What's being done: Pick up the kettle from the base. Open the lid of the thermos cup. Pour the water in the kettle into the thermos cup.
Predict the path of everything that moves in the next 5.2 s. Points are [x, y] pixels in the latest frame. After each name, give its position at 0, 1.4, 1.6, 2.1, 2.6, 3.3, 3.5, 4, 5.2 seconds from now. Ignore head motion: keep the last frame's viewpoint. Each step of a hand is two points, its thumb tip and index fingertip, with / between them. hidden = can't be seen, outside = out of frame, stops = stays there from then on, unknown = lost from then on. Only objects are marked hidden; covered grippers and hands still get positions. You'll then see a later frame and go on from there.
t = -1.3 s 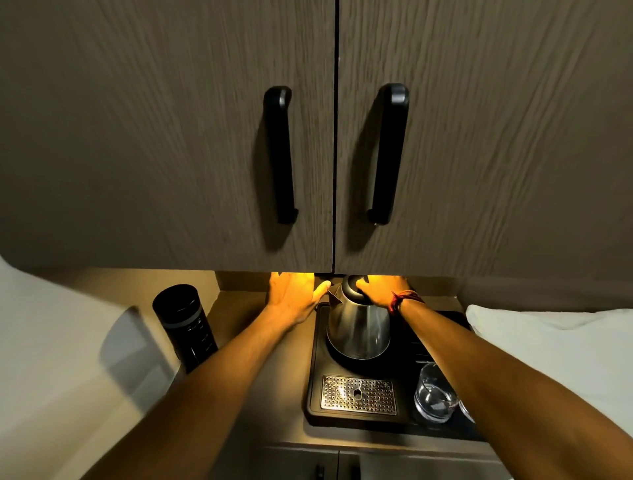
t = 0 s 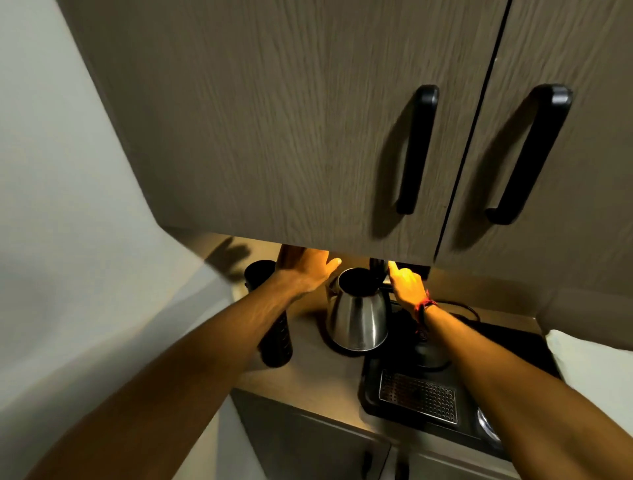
stainless steel electric kettle: [357, 311] [330, 321] stops
black thermos cup: [273, 327] [273, 327] [273, 327] [273, 327] [273, 327] [273, 316] [278, 310] [289, 304] [297, 305]
round black thermos lid: [260, 274] [266, 272] [281, 262] [315, 381] [309, 382] stops
left hand: [338, 259]/[323, 258] [278, 292]/[273, 266] [300, 273]/[279, 248] [323, 403]/[314, 363] [285, 292]/[246, 273] [302, 311]/[281, 288] [304, 311]/[280, 285] [305, 313]/[286, 283] [303, 317]/[288, 288]
right hand: [399, 289]/[404, 292] [357, 277]/[371, 263] [357, 278]/[372, 265] [357, 280]/[373, 276] [357, 280]/[373, 275] [355, 277]/[375, 272] stops

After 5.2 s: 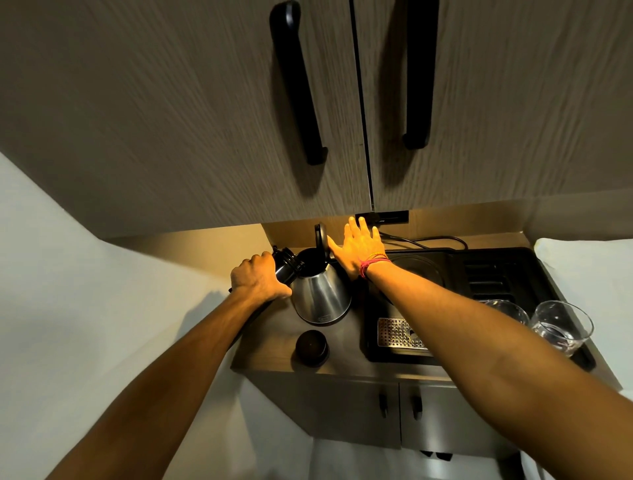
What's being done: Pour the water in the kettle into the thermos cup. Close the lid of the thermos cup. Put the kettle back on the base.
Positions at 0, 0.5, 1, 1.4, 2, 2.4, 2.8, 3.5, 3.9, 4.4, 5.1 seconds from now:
stainless steel electric kettle: [320, 288] [320, 288] [316, 288] [314, 289] [314, 293] [314, 293] [314, 293] [314, 293] [314, 293] [326, 282] [412, 261]
black thermos cup: [269, 282] [266, 294] [253, 299] [243, 302] stops
round black thermos lid: [312, 346] [312, 346] [312, 346] [312, 346] [312, 346] [311, 344] [262, 284] [231, 257] stops
left hand: [286, 291]/[265, 266] [289, 275]/[261, 261] [269, 285]/[233, 273] [265, 258]/[236, 237] [309, 294]/[295, 253] [326, 350]/[307, 326] [281, 290]/[254, 262] [253, 270]/[234, 242] [305, 279]/[286, 229] [336, 285]/[302, 246] [435, 265]/[401, 222]
right hand: [328, 237]/[350, 223] [330, 243]/[345, 227] [309, 251]/[328, 249] [304, 254]/[312, 238] [309, 264]/[307, 244] [322, 302]/[307, 272] [287, 278]/[285, 249] [269, 286]/[270, 254] [331, 269]/[331, 235] [349, 258]/[347, 245] [460, 242]/[449, 227]

